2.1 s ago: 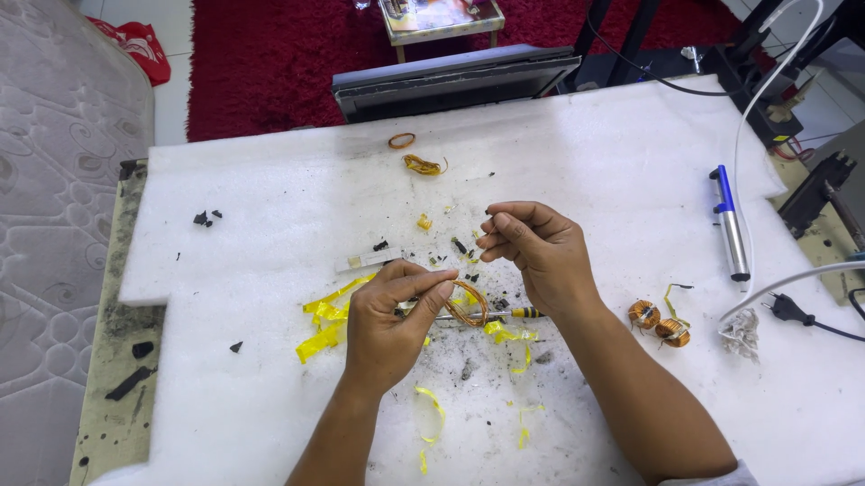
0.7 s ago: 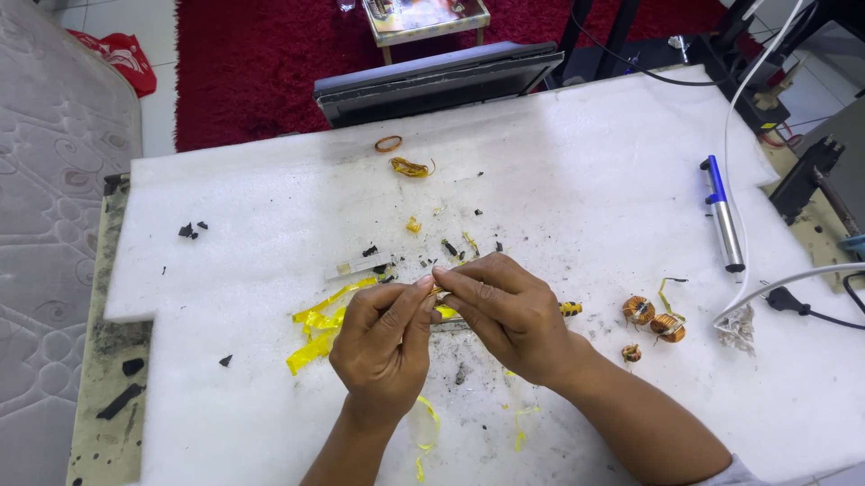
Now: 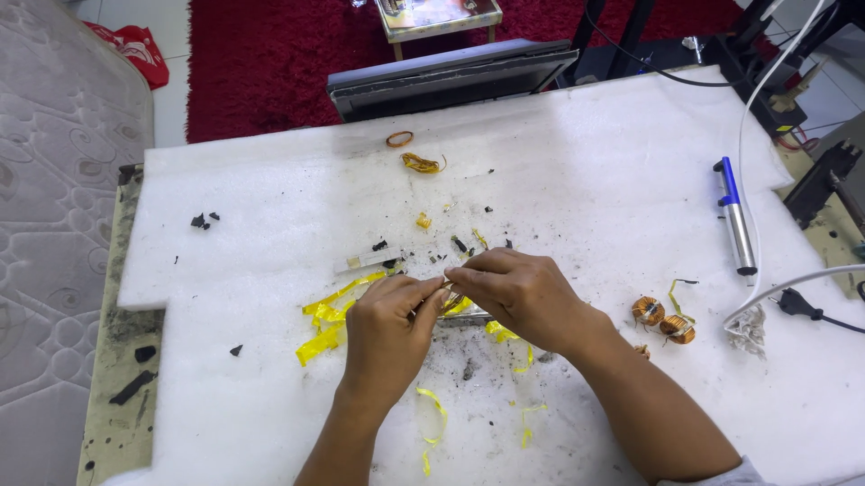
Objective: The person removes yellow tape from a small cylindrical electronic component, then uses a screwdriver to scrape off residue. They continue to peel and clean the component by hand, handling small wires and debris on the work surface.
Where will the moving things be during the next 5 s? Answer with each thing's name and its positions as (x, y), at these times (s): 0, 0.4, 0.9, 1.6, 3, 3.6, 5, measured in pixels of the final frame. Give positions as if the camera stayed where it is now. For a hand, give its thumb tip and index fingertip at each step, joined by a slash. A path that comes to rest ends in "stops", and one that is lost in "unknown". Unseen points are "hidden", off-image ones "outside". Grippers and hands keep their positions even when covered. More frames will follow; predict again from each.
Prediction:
copper wire loop: (450, 288) (449, 277) (448, 279) (448, 267) (453, 286) (438, 270) (448, 285)
left hand: (444, 293)/(444, 281) (436, 273)/(438, 268) (460, 286)/(447, 258) (424, 266)/(426, 255) (440, 282)/(442, 276) (423, 269)/(423, 265) (442, 279)/(438, 275)
right hand: (462, 287)/(448, 275) (472, 257)/(463, 248) (464, 279)/(452, 269) (469, 269)/(459, 257) (471, 281)/(458, 269) (461, 281)/(452, 273) (457, 255)/(456, 262)

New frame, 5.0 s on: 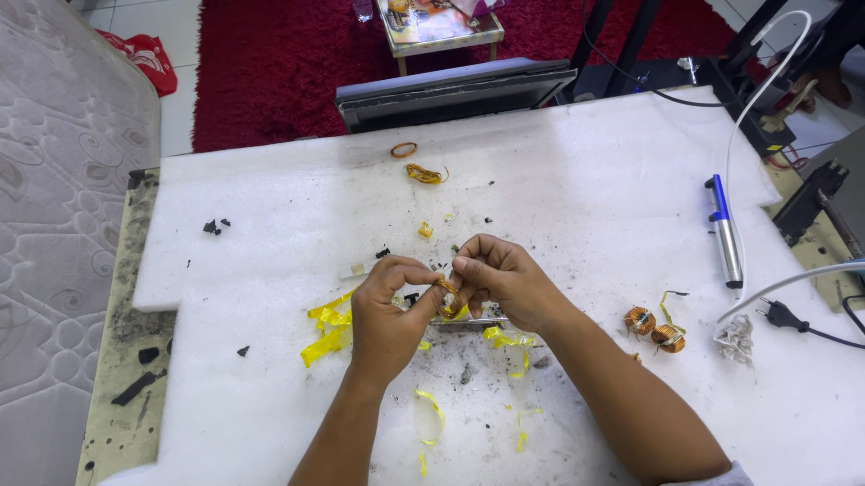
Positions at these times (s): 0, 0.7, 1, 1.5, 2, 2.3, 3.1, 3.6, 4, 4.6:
copper wire loop: (447, 292) (426, 288) (438, 284) (438, 283) (449, 297) (435, 283) (439, 273) (450, 290) (445, 280) (446, 270)
left hand: (441, 285)/(438, 281) (421, 272)/(417, 268) (443, 288)/(443, 292) (440, 285)/(436, 283) (445, 289)/(442, 282) (418, 274)/(417, 270) (444, 285)/(441, 280) (437, 282)/(443, 269) (426, 273)/(427, 265) (441, 278)/(441, 274)
right hand: (456, 262)/(455, 269) (427, 317)/(432, 280) (445, 278)/(451, 262) (462, 265)/(457, 276) (450, 278)/(446, 279) (457, 270)/(449, 270) (452, 285)/(451, 290) (457, 269)/(453, 266) (461, 285)/(451, 283) (447, 288)/(446, 276)

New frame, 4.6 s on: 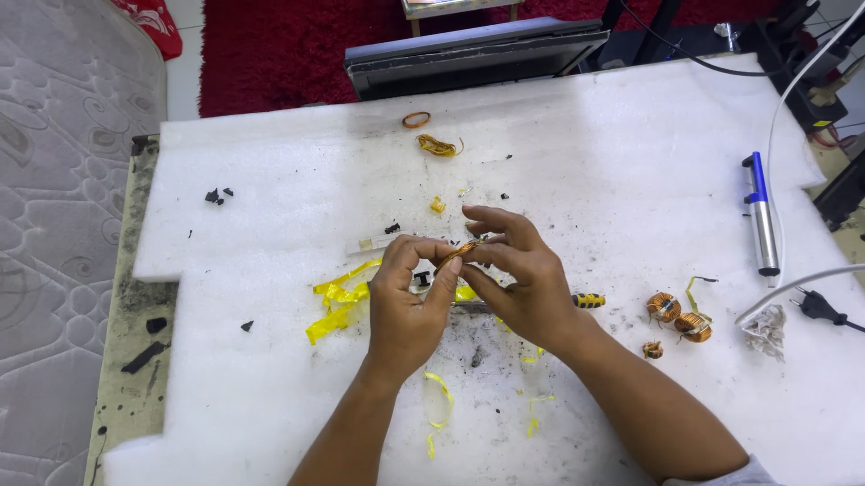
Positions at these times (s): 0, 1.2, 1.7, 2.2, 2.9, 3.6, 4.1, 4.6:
copper wire loop: (459, 252) (464, 256) (460, 233) (430, 156) stops
yellow and black screwdriver: (578, 300) (578, 300) (578, 300) (578, 300) (526, 299) (549, 274) (530, 228) (535, 229)
black bobbin with yellow tape: (446, 286) (446, 286) (446, 286) (449, 281) (443, 265) (411, 226) (411, 224) (453, 239)
left hand: (454, 261)/(454, 255) (462, 256)/(458, 251) (450, 256)/(441, 227) (442, 294)/(443, 269) (440, 273)/(432, 262) (416, 245)/(397, 234) (414, 243)/(397, 222) (438, 246)/(450, 229)
right hand: (460, 270)/(459, 258) (472, 266)/(462, 250) (484, 238)/(479, 241) (492, 160)/(493, 128) (542, 309)/(531, 289) (558, 281)/(562, 265) (545, 239)/(537, 221) (490, 315)/(489, 302)

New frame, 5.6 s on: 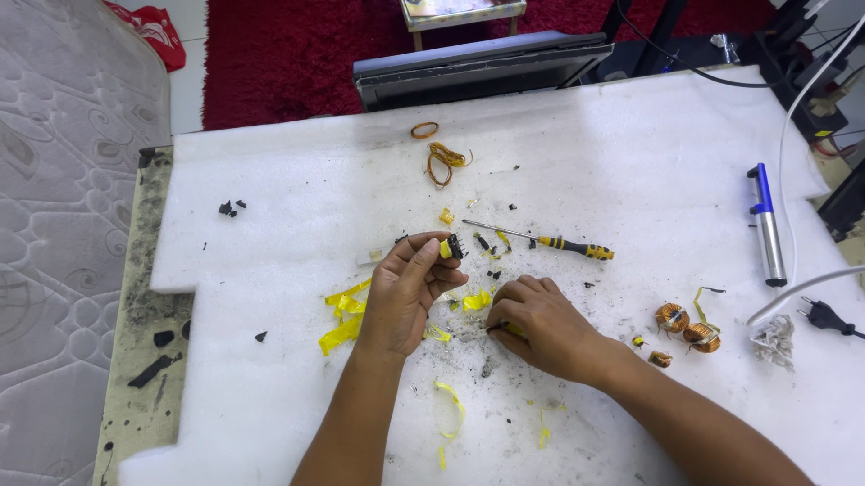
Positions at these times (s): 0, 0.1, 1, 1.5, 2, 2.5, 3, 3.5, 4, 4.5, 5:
black bobbin with yellow tape: (450, 247) (447, 245) (464, 254) (468, 258) (471, 259) (472, 262) (474, 268) (476, 261) (477, 262) (472, 259) (456, 250)
thin metal blade: (495, 328) (485, 335) (496, 265) (503, 278) (506, 278) (506, 275) (510, 277) (502, 270) (502, 270) (503, 272) (512, 290)
left hand: (432, 246)/(445, 236) (427, 245)/(442, 233) (462, 265)/(463, 238) (470, 270)/(469, 243) (473, 269)/(472, 244) (475, 275)/(469, 247) (479, 280)/(468, 252) (478, 276)/(470, 248) (480, 277)/(472, 249) (466, 268)/(451, 232) (436, 253)/(465, 254)
right hand: (497, 334)/(496, 328) (498, 334)/(499, 330) (504, 282)/(493, 242) (501, 289)/(482, 253) (500, 289)/(483, 254) (496, 287)/(482, 256) (500, 290)/(485, 259) (506, 288)/(493, 246) (506, 282)/(492, 249) (520, 277)/(492, 253) (508, 283)/(492, 249)

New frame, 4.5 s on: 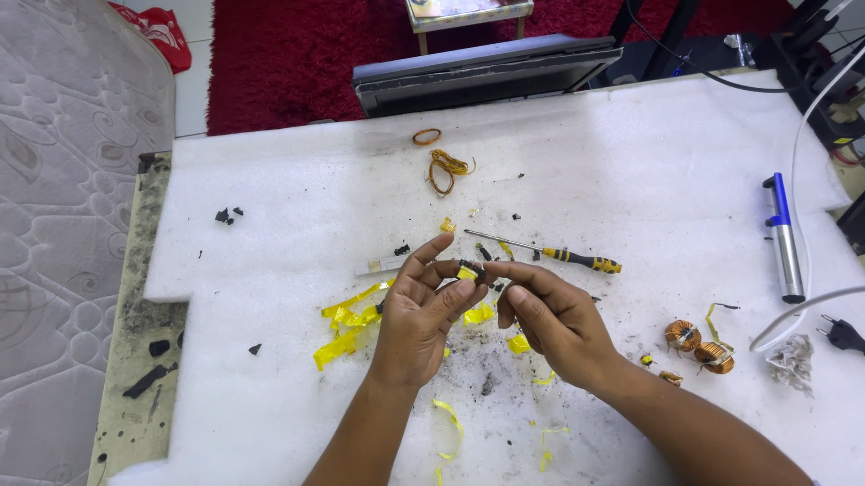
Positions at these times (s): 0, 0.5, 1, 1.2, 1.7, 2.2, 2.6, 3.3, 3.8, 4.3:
black bobbin with yellow tape: (472, 271) (455, 261) (468, 273) (470, 275) (477, 279) (489, 286) (480, 278) (484, 281) stops
thin metal blade: (501, 289) (512, 306) (522, 302) (523, 299) (523, 289) (542, 296) (517, 292) (527, 299) (506, 285) (518, 292)
left hand: (465, 281)/(450, 242) (435, 264)/(465, 266) (451, 269)/(471, 256) (452, 270)/(474, 262) (464, 276)/(476, 267) (481, 285)/(491, 274) (469, 279)/(480, 265) (477, 284)/(480, 268) (483, 289)/(479, 273) (489, 294)/(485, 274)
right hand: (521, 291)/(491, 266) (508, 297)/(493, 261) (502, 309)/(498, 267) (502, 301)/(492, 268) (503, 294)/(494, 266) (519, 286)/(506, 251) (516, 293)/(495, 259) (510, 298)/(498, 275) stops

